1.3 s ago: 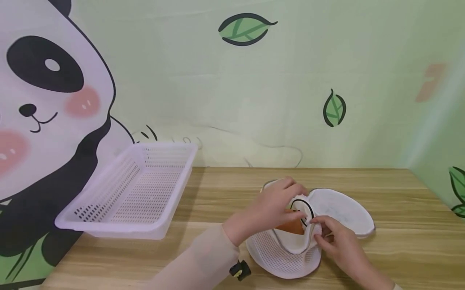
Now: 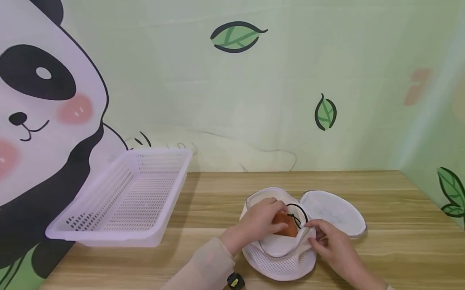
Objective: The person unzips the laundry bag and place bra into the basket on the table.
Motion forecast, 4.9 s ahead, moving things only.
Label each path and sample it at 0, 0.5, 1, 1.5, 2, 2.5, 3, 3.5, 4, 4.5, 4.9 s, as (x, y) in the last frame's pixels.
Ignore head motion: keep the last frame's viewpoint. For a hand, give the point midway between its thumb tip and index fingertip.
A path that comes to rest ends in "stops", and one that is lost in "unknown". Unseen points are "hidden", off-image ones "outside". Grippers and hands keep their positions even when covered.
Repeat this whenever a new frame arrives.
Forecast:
orange bra with black straps: (286, 225) (284, 225) (283, 225) (281, 226) (281, 225) (279, 222) (278, 218) (277, 214) (276, 209) (275, 203) (271, 197)
left hand: (279, 212) (275, 214) (273, 216) (272, 216) (271, 213) (266, 203) (260, 198) (258, 196) (253, 191) (250, 184) (245, 177)

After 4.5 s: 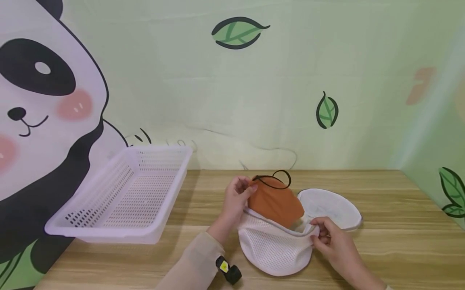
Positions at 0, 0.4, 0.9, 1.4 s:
orange bra with black straps: (275, 201) (271, 195) (263, 186) (246, 172)
left hand: (250, 182) (245, 175) (235, 164) (218, 149)

